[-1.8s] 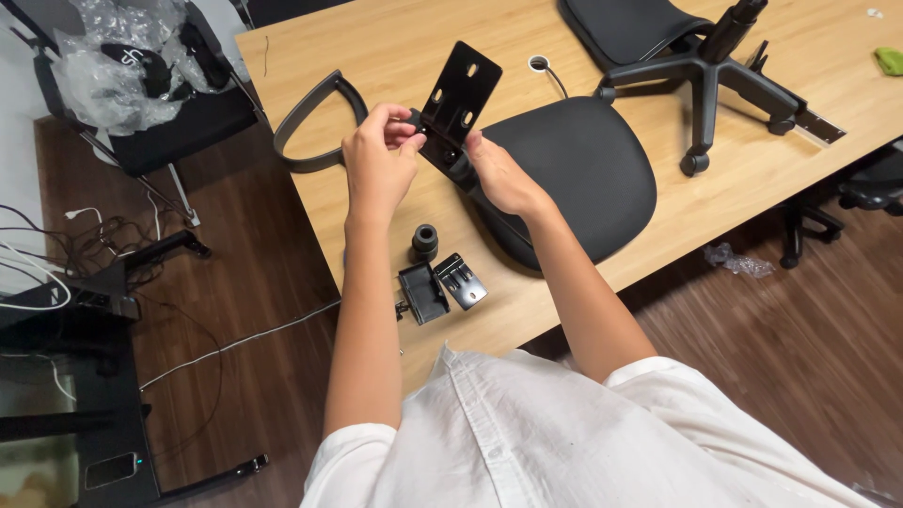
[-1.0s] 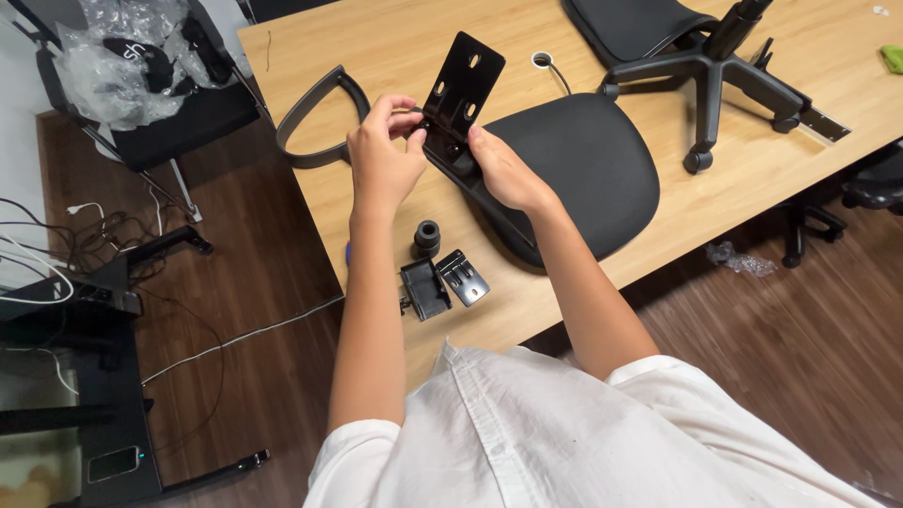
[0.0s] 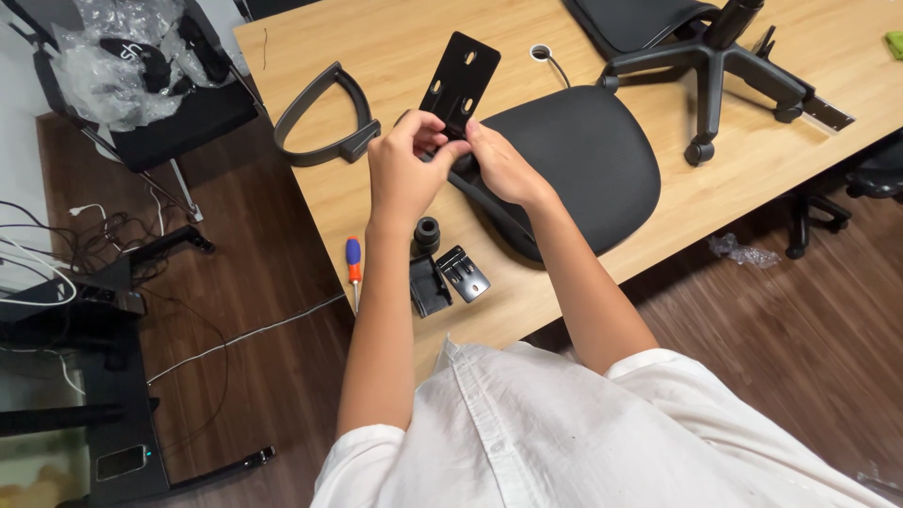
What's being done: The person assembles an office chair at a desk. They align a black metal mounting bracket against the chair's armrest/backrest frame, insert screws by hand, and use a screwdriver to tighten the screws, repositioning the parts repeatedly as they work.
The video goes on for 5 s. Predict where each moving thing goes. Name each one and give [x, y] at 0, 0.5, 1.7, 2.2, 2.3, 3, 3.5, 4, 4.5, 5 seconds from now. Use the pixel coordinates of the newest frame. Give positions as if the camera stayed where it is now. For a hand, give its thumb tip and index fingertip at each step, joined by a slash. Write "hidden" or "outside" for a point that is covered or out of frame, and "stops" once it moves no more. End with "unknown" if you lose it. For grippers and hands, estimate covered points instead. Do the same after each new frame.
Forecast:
black loop armrest: [473, 190] [479, 193] [492, 184] [482, 189] [483, 190] [479, 190] [482, 194] [481, 196] [476, 197] [474, 199]
black metal mounting bracket: [460, 85] [463, 91] [516, 95] [498, 95] [498, 95] [484, 97] [485, 102] [482, 103] [470, 110] [465, 109]
left hand: [465, 142]/[441, 129] [464, 143]/[447, 127] [478, 122]/[464, 107] [455, 126]/[450, 107] [456, 131]/[449, 105] [441, 134]/[432, 112] [453, 140]/[422, 115] [449, 139]/[425, 124] [438, 145]/[419, 125] [427, 152]/[407, 130]
right hand: [470, 121]/[441, 130] [474, 132]/[464, 145] [525, 125]/[507, 150] [506, 126]/[494, 148] [505, 126]/[492, 146] [491, 136]/[466, 143] [494, 139]/[470, 151] [491, 141]/[465, 149] [479, 144]/[463, 159] [476, 145]/[463, 162]

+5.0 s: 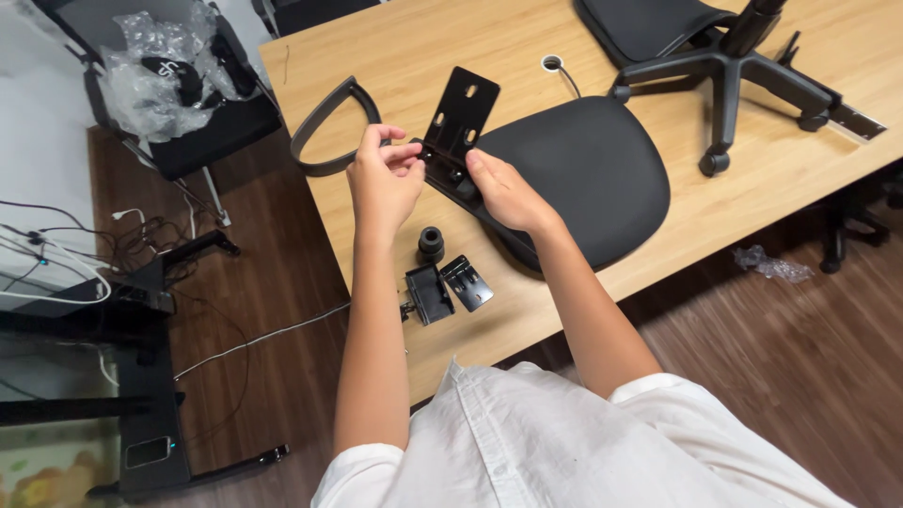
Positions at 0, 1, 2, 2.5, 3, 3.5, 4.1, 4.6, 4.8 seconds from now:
black loop armrest: [470, 205] [449, 186] [312, 134] [227, 178] [230, 191] [232, 199] [297, 207] [315, 198] [316, 197]
black metal mounting bracket: [460, 117] [495, 115] [387, 113] [333, 170] [326, 180] [324, 173] [390, 182] [413, 176] [415, 177]
orange and blue screwdriver: [355, 272] [355, 272] [355, 272] [355, 272] [361, 272] [363, 232] [419, 169] [480, 160] [486, 158]
left hand: [423, 160]/[402, 138] [451, 154]/[454, 163] [352, 153]/[342, 132] [303, 203]/[284, 186] [300, 211]/[283, 198] [305, 200]/[290, 194] [380, 207]/[338, 188] [398, 200]/[357, 187] [401, 199]/[361, 187]
right hand: [470, 153]/[460, 168] [504, 146]/[470, 169] [417, 196]/[405, 147] [387, 265]/[365, 259] [388, 260]/[372, 261] [412, 239]/[402, 223] [454, 189]/[442, 165] [482, 179]/[467, 157] [484, 178]/[468, 155]

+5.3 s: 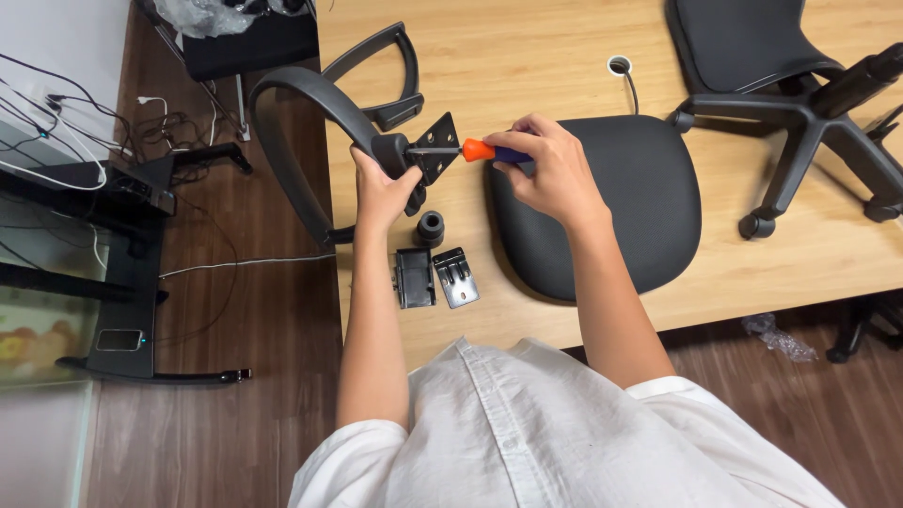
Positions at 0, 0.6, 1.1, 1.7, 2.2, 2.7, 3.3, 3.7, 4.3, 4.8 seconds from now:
black loop armrest: [329, 141] [332, 138] [329, 134] [332, 133] [333, 131] [321, 138] [325, 132] [315, 125] stops
black metal mounting bracket: [435, 147] [438, 150] [438, 148] [440, 154] [440, 158] [427, 130] [434, 131] stops
orange and blue screwdriver: [476, 150] [484, 154] [486, 157] [493, 160] [494, 167] [508, 173] [495, 173] [492, 181] [492, 176] [493, 171]
left hand: [416, 166]/[378, 141] [420, 168]/[383, 142] [419, 166]/[383, 140] [420, 171]/[384, 141] [419, 173]/[387, 142] [403, 153]/[367, 126] [410, 153]/[373, 123] stops
right hand: [501, 165]/[488, 137] [501, 171]/[492, 141] [497, 173]/[513, 142] [497, 173]/[500, 147] [494, 181]/[497, 159] [513, 188]/[507, 158] [501, 184]/[492, 156] [483, 195]/[503, 163] [500, 186]/[505, 166] [499, 177]/[502, 158]

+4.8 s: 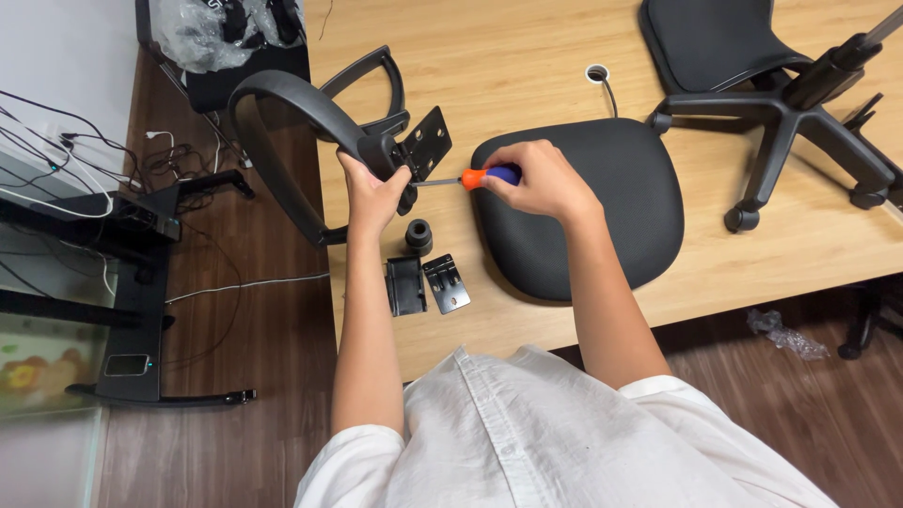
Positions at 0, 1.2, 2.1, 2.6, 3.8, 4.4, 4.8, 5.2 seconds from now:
black loop armrest: [313, 145] [323, 144] [295, 153] [331, 149] [322, 142] [332, 143] stops
black metal mounting bracket: [423, 144] [434, 150] [405, 154] [421, 178] [432, 169] [441, 172] stops
orange and blue screwdriver: [473, 178] [478, 185] [499, 147] [472, 122] [487, 171] [480, 174] stops
left hand: [404, 167]/[366, 139] [413, 170]/[377, 143] [388, 176]/[344, 145] [367, 174]/[360, 142] [354, 131]/[364, 122] [360, 134]/[373, 126] [364, 134]/[378, 138] [371, 134]/[382, 146]
right hand: [485, 186]/[488, 168] [488, 195]/[489, 174] [504, 161]/[502, 151] [450, 150]/[458, 129] [483, 181]/[489, 159] [478, 186]/[486, 160] stops

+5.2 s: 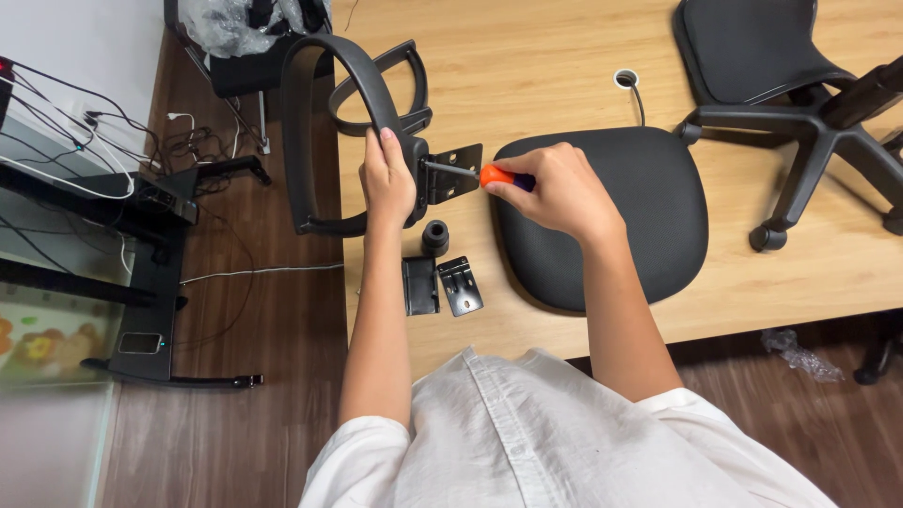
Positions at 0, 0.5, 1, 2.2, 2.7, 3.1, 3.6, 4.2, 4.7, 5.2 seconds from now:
black loop armrest: [353, 137] [374, 104] [438, 62] [480, 93] [490, 97] stops
black metal mounting bracket: [453, 174] [456, 166] [452, 142] [475, 153] [476, 140] stops
black loop armrest: [387, 89] [387, 89] [387, 89] [387, 89] [369, 77] [381, 110] [394, 6] [468, 118] [421, 98] [364, 139]
orange and blue screwdriver: [491, 176] [520, 153] [514, 148] [497, 124] [494, 123] [490, 118] [508, 112] [537, 165] [561, 207] [499, 223]
left hand: [387, 128]/[398, 140] [439, 109]/[426, 116] [466, 124]/[463, 83] [492, 150]/[505, 120] [429, 140]/[413, 109] [422, 179]/[407, 162] [417, 70]/[413, 69] [420, 124]/[444, 115] [368, 138]/[390, 112] [323, 162]/[345, 144]
right hand: [488, 188]/[496, 162] [514, 182]/[521, 165] [505, 187]/[503, 192] [503, 179]/[496, 181] [500, 178]/[493, 179] [499, 173]/[489, 176] [521, 151]/[510, 155] [527, 162]/[530, 176] [559, 195]/[563, 200] [504, 227]/[514, 210]

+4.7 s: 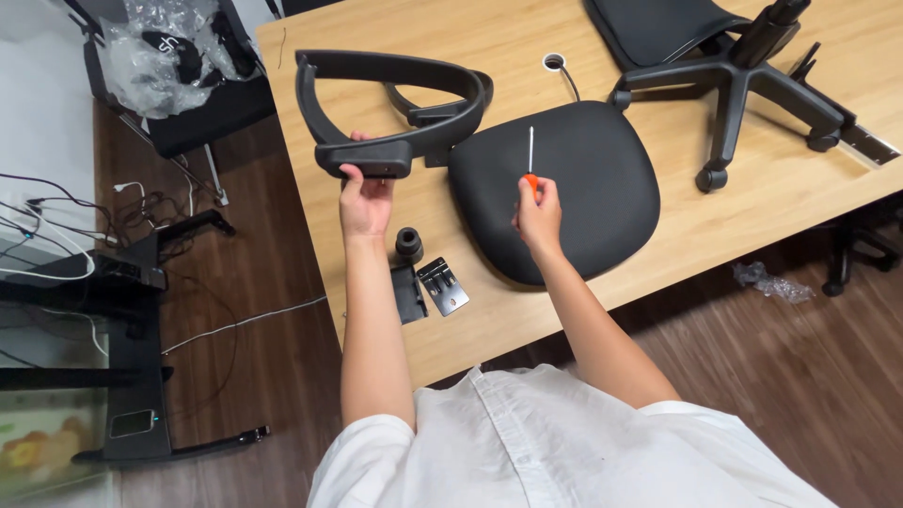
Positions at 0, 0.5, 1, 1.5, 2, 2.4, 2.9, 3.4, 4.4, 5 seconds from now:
black loop armrest: [388, 113] [348, 156] [282, 208] [273, 219] [286, 223] [292, 219] [301, 219] [321, 223] [319, 223] [326, 222]
black metal mounting bracket: [442, 286] [442, 286] [442, 286] [442, 286] [434, 282] [435, 279] [422, 251] [374, 219] [312, 172] [321, 166]
orange and blue screwdriver: [531, 182] [476, 211] [436, 259] [441, 266] [434, 269] stops
left hand: [341, 160]/[355, 134] [307, 187]/[322, 168] [237, 231]/[252, 209] [226, 220]/[250, 210] [227, 213]/[273, 203] [241, 204]/[285, 202] [243, 194]/[295, 194] [256, 197]/[332, 196] [305, 197]/[319, 192] [314, 198]/[328, 197]
right hand: [522, 178]/[526, 182] [478, 219]/[484, 202] [437, 269]/[450, 255] [460, 276]/[463, 259] [438, 289]/[448, 257] [430, 295]/[456, 263] [422, 250]/[436, 228] [414, 234]/[409, 218] [329, 197]/[328, 190] [327, 203]/[326, 204]

